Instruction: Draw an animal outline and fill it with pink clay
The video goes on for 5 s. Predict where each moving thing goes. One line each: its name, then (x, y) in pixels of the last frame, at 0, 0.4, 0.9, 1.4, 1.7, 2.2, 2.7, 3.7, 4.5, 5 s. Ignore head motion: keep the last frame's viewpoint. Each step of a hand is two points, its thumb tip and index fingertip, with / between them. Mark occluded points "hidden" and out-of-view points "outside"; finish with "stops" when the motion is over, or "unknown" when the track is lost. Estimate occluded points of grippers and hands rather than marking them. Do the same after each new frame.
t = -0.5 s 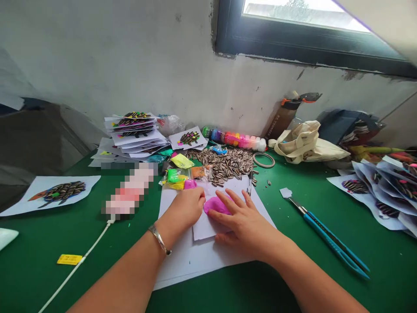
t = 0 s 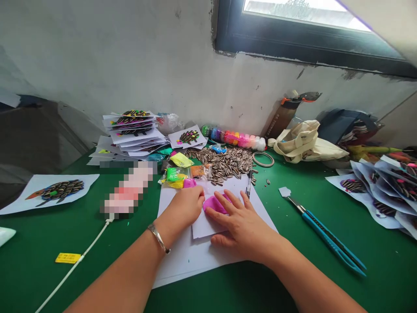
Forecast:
right hand: (212, 239)/(205, 209) (214, 245)/(206, 210) (207, 246)/(201, 208) (210, 240)/(204, 207) (207, 238)/(203, 205) (206, 234)/(202, 205) (218, 233)/(214, 199) (230, 212)/(228, 190) (234, 185)/(227, 187) (229, 178)/(225, 181)

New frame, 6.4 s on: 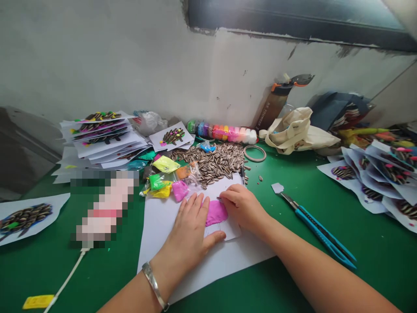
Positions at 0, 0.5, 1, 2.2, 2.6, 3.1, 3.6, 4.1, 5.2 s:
striped sunflower seed: (219, 198) (221, 203) (221, 202) (230, 200) (225, 208) (228, 206) (228, 207) (227, 212) (228, 214)
right hand: (223, 198)/(219, 204) (228, 203)/(225, 212) (228, 204)/(226, 212) (235, 203)/(234, 211) (232, 209)/(231, 218) (234, 210)/(233, 218) (235, 212)/(235, 220) (237, 215)/(237, 223) (235, 218)/(234, 222)

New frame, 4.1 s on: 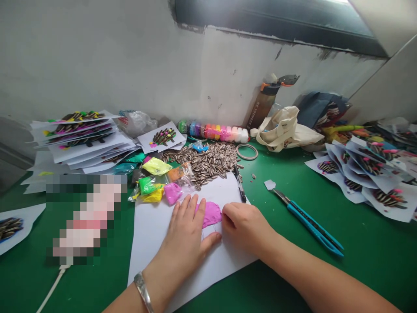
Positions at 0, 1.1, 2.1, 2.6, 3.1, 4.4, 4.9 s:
striped sunflower seed: (222, 213) (224, 214) (225, 218) (225, 209) (226, 201) stops
right hand: (232, 215)/(233, 223) (231, 218)/(230, 223) (231, 222)/(230, 226) (230, 207)/(225, 210) (226, 213)/(223, 218) (225, 220)/(217, 214) (220, 215)/(212, 202)

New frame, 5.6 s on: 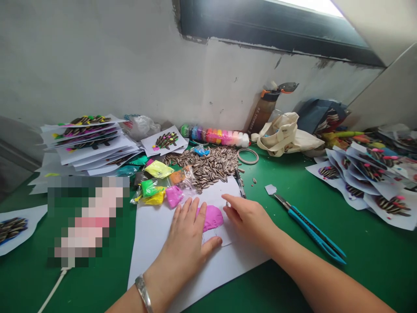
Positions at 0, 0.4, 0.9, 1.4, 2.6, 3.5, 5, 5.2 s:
striped sunflower seed: (227, 204) (228, 201) (225, 199) (221, 197) (217, 201) (216, 204) (209, 204) (210, 203)
right hand: (225, 209)/(220, 200) (229, 204)/(231, 208) (237, 205)/(232, 209) (226, 199)/(219, 199) (221, 199)/(215, 204) (221, 204)/(216, 209) (214, 202)/(210, 209) (215, 201)/(210, 207)

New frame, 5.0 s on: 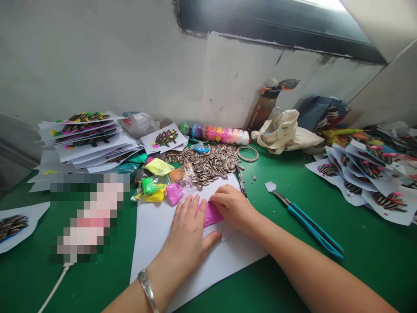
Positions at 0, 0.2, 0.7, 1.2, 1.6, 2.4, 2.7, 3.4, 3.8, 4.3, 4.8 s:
striped sunflower seed: (209, 201) (210, 200) (212, 200) (214, 201) (215, 202) (219, 205) (221, 204) (222, 202) hidden hidden hidden
right hand: (215, 199)/(210, 206) (215, 198)/(210, 205) (214, 199)/(209, 205) (219, 200)/(214, 206) (220, 202)/(215, 207) (225, 204)/(220, 208) (225, 205)/(221, 208) (227, 203)/(222, 205) (224, 206)/(213, 203) (224, 208)/(214, 206) (227, 207)/(215, 207)

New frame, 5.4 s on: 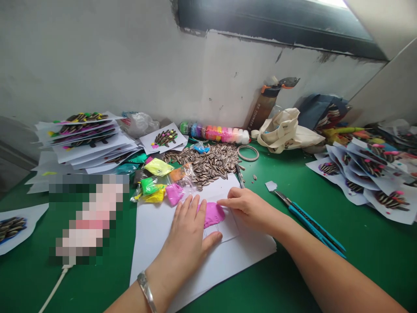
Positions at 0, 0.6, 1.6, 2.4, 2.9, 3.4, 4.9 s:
striped sunflower seed: hidden (220, 199) (205, 201) (206, 202) (209, 203) (210, 201) (200, 202)
left hand: (216, 231)/(206, 202) (219, 229)/(206, 201) (199, 231)/(197, 209) (200, 228)/(199, 218) (200, 227)/(199, 212) stops
right hand: (230, 204)/(217, 209) (226, 198)/(218, 200) (210, 198)/(205, 203) (212, 199)/(206, 205) (216, 200)/(210, 207) (217, 199)/(211, 206) (206, 199)/(200, 205)

